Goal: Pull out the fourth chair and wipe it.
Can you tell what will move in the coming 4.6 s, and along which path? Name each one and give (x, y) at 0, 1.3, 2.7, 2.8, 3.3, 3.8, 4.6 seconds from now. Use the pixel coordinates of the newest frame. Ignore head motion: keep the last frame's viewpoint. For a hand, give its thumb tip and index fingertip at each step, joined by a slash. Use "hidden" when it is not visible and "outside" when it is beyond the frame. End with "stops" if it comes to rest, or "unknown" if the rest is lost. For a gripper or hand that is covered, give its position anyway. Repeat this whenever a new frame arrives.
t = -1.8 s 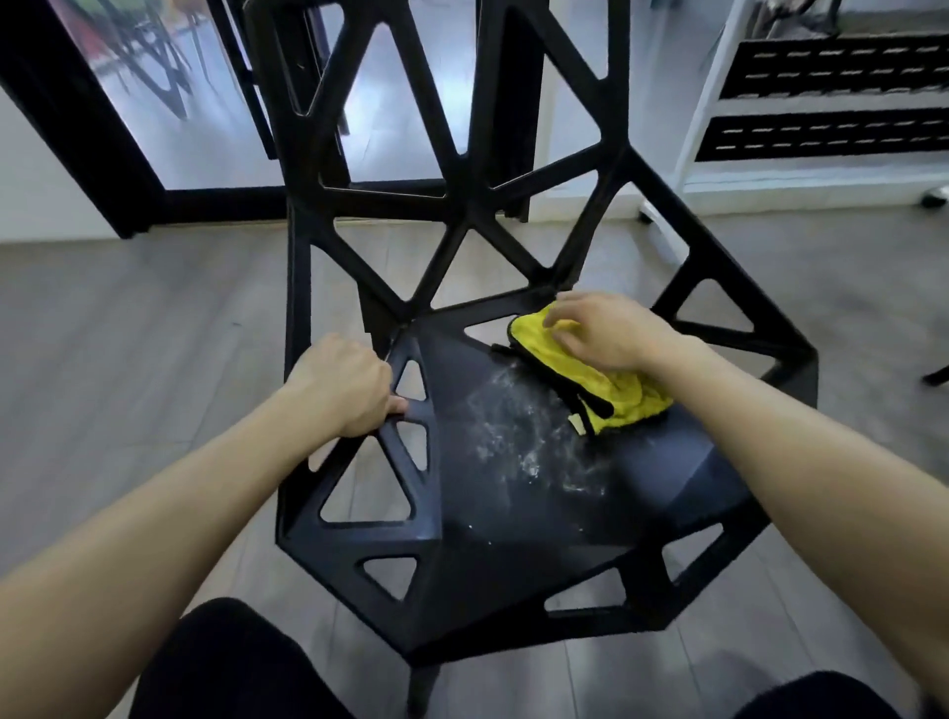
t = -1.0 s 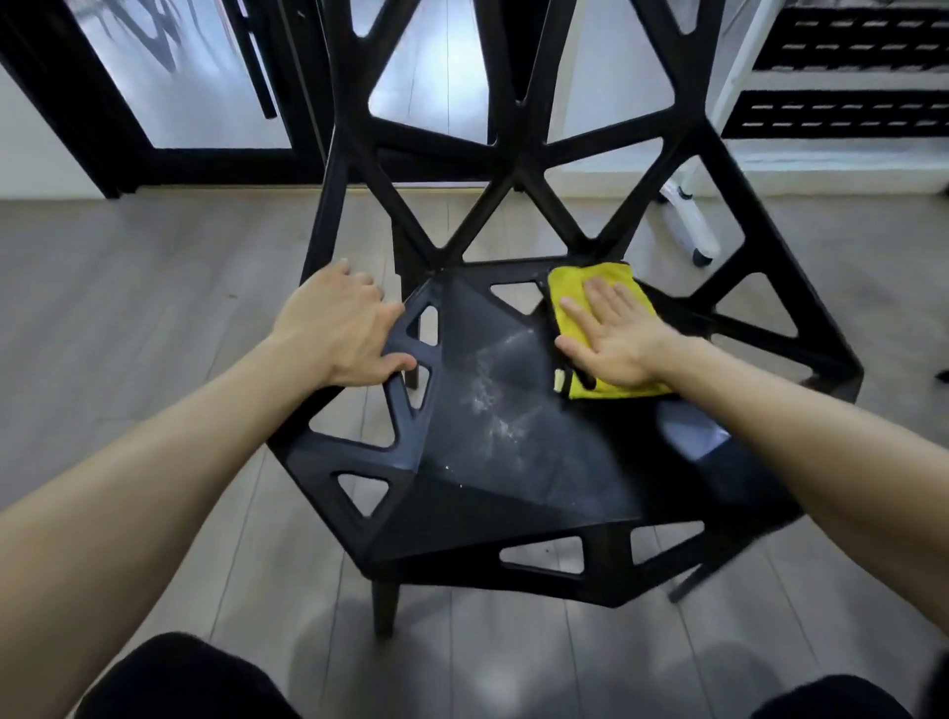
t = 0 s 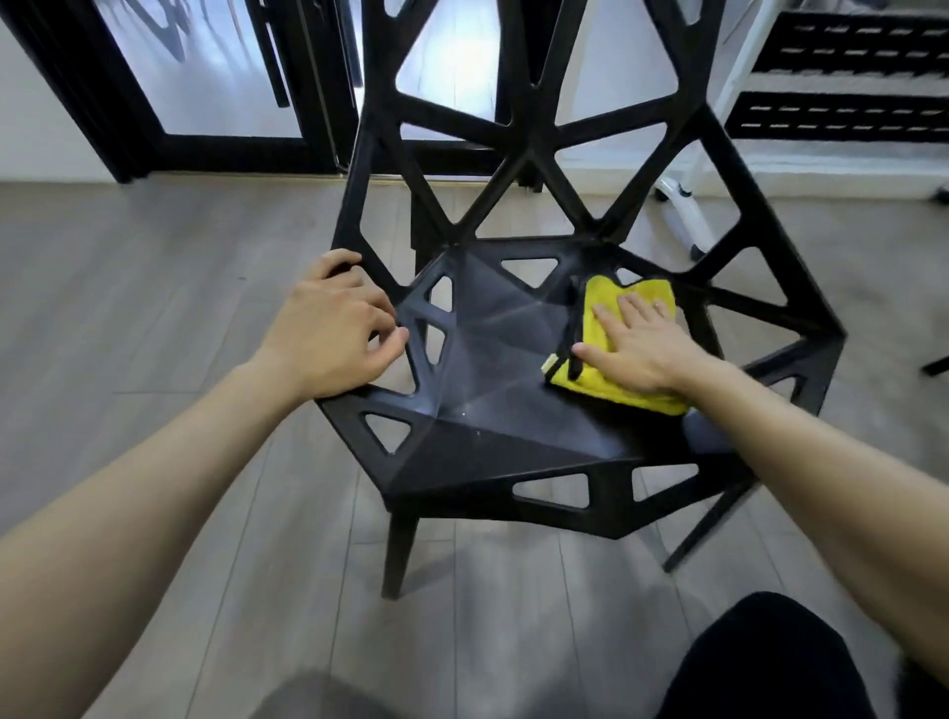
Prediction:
black lattice chair: (534, 304) (539, 315) (560, 282) (522, 292) (519, 283) (510, 328) (498, 305)
yellow cleaning cloth: (620, 344) (452, 444) (489, 328) (583, 339) (554, 333) (529, 284) (544, 280)
left hand: (406, 322)/(382, 339) (379, 352)/(373, 362) (389, 312)/(374, 314) (393, 315)/(375, 318) (399, 315)/(377, 315) (401, 319)/(377, 317) (395, 341)/(376, 318)
right hand: (572, 339)/(601, 302) (433, 443)/(453, 379) (487, 314)/(494, 283) (577, 324)/(579, 292) (555, 318)/(561, 294) (509, 275)/(535, 245) (540, 268)/(553, 245)

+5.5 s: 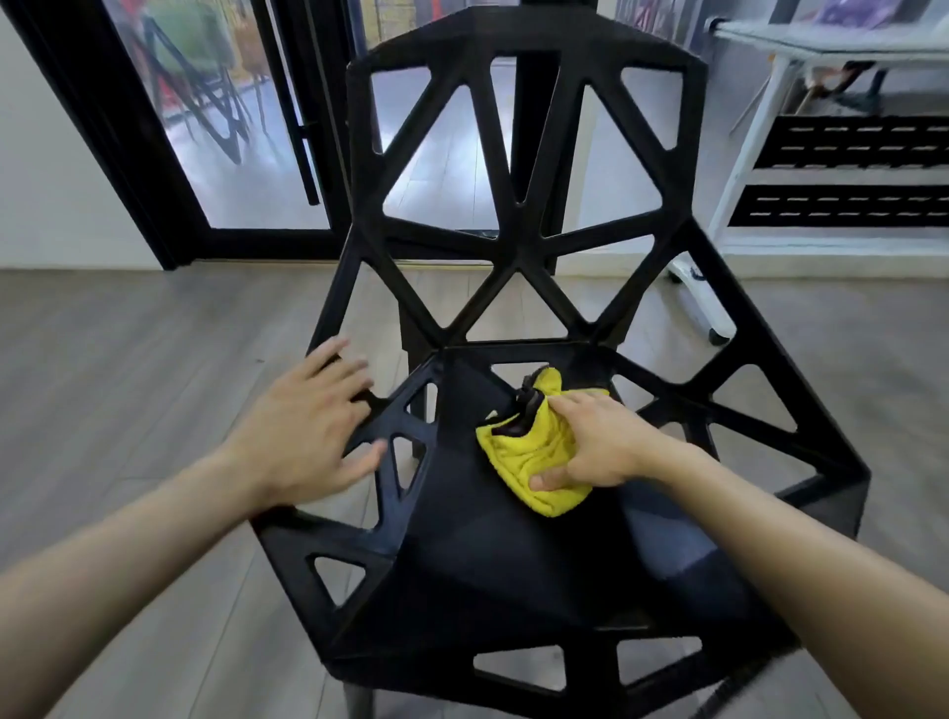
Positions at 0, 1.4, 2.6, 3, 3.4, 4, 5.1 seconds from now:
black lattice chair: (512, 378) (549, 360) (560, 374) (548, 381) (520, 392) (544, 384) (522, 406)
yellow cleaning cloth: (537, 445) (459, 358) (476, 372) (457, 358) (394, 400) (472, 385) (285, 471)
left hand: (386, 440)/(349, 418) (375, 338)/(388, 326) (370, 359)/(366, 382) (350, 330)/(331, 272) (347, 323)/(337, 271) (344, 312)/(339, 269) (310, 342)/(328, 310)
right hand: (529, 483)/(550, 396) (480, 390)/(459, 359) (508, 411)/(479, 358) (479, 396)/(453, 347) (381, 414)/(381, 382) (467, 405)/(462, 376) (279, 506)/(275, 456)

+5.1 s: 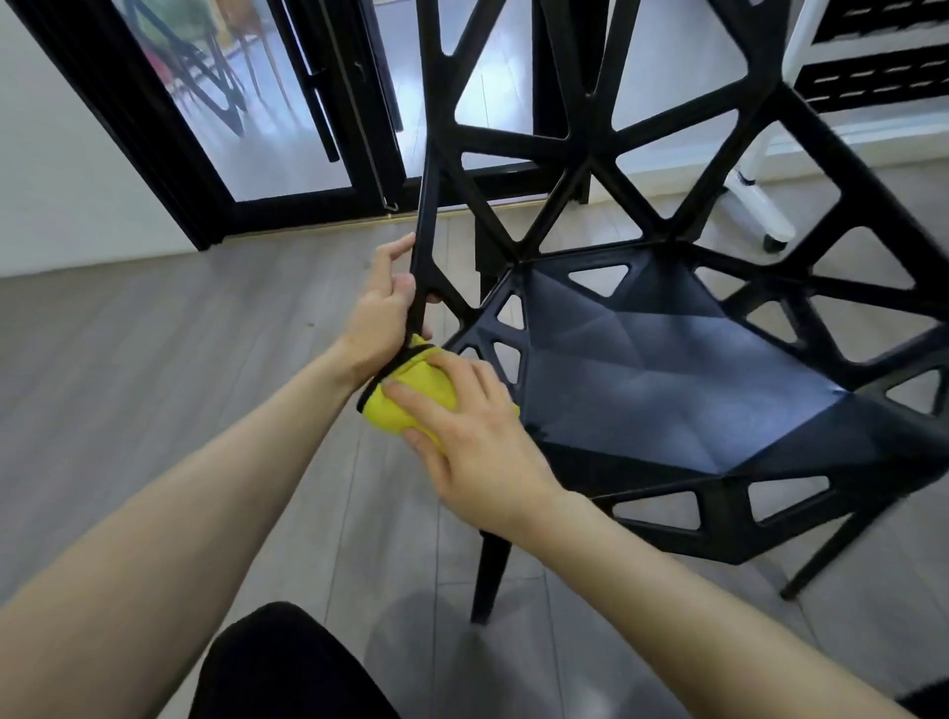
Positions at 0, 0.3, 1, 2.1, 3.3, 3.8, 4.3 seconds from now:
yellow cleaning cloth: (415, 390) (474, 474) (459, 431) (848, 450) (777, 396) (747, 306) (823, 291)
left hand: (403, 272)/(413, 239) (414, 276)/(413, 237) (397, 297)/(398, 251) (614, 409)/(607, 396) (629, 425)/(613, 384) (628, 427)/(617, 369) (630, 425)/(618, 368)
right hand: (417, 422)/(403, 377) (484, 518)/(448, 472) (456, 489)/(437, 429) (828, 478)/(833, 433) (773, 431)/(743, 397) (771, 331)/(743, 308) (830, 329)/(782, 296)

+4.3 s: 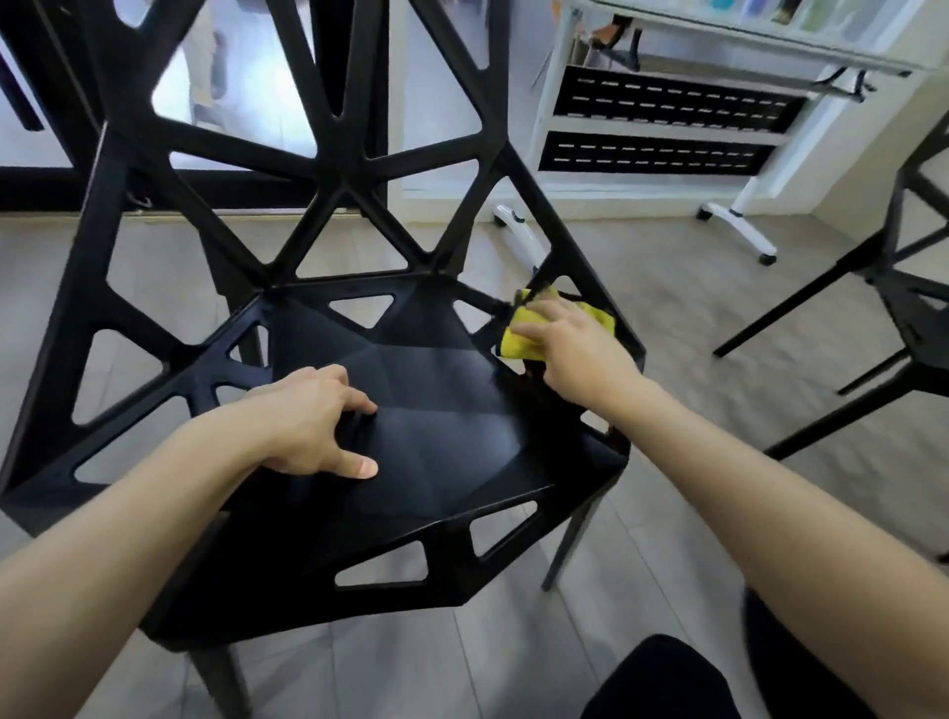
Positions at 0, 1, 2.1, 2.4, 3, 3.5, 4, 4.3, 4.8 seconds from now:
black lattice chair: (363, 341) (371, 347) (392, 321) (403, 283) (407, 325) (412, 300) (413, 307) (422, 274) (419, 265)
yellow cleaning cloth: (546, 326) (470, 396) (373, 398) (387, 328) (259, 324) (197, 154) (125, 300) (236, 165) (234, 179)
left hand: (382, 469)/(379, 404) (303, 434)/(304, 410) (140, 327)/(143, 284) (130, 327)/(141, 291) (123, 332)/(142, 296) (116, 337)/(134, 292) (111, 351)/(146, 339) (121, 339)/(139, 292) (122, 336)/(137, 290)
right hand: (552, 358)/(518, 329) (467, 404)/(455, 379) (376, 401)/(373, 339) (370, 374)/(422, 333) (254, 337)/(277, 329) (194, 171)/(209, 156) (129, 312)/(115, 273) (249, 196)/(239, 174) (257, 208)/(239, 181)

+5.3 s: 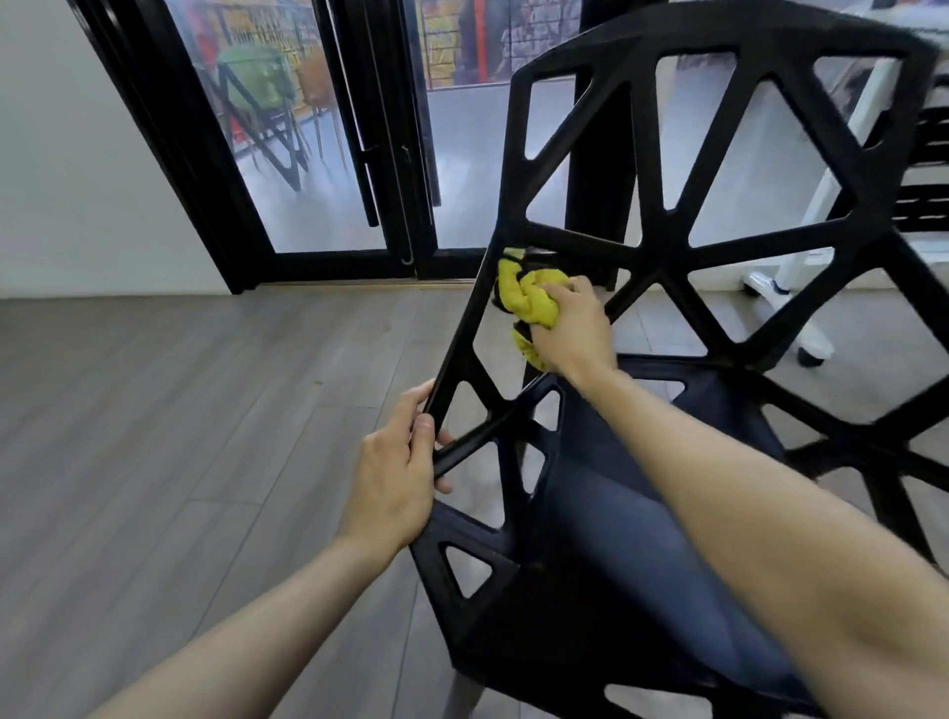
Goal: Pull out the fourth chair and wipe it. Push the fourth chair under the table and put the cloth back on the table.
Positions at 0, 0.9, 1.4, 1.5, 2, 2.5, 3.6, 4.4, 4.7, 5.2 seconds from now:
black lattice chair: (690, 400) (687, 421) (667, 429) (667, 432) (665, 437) (672, 419) outside outside outside outside
yellow cleaning cloth: (529, 301) (511, 351) (422, 478) (500, 433) (392, 523) (445, 579) hidden hidden hidden hidden
left hand: (422, 413)/(438, 376) (389, 409)/(414, 430) (363, 419)/(410, 440) (370, 420)/(415, 436) (380, 436)/(414, 467) (434, 378)/(462, 413) outside outside unknown
right hand: (536, 316)/(530, 294) (516, 370)/(503, 345) (408, 511)/(420, 471) (510, 451)/(507, 432) (391, 557)/(373, 520) (448, 631)/(445, 563) unknown

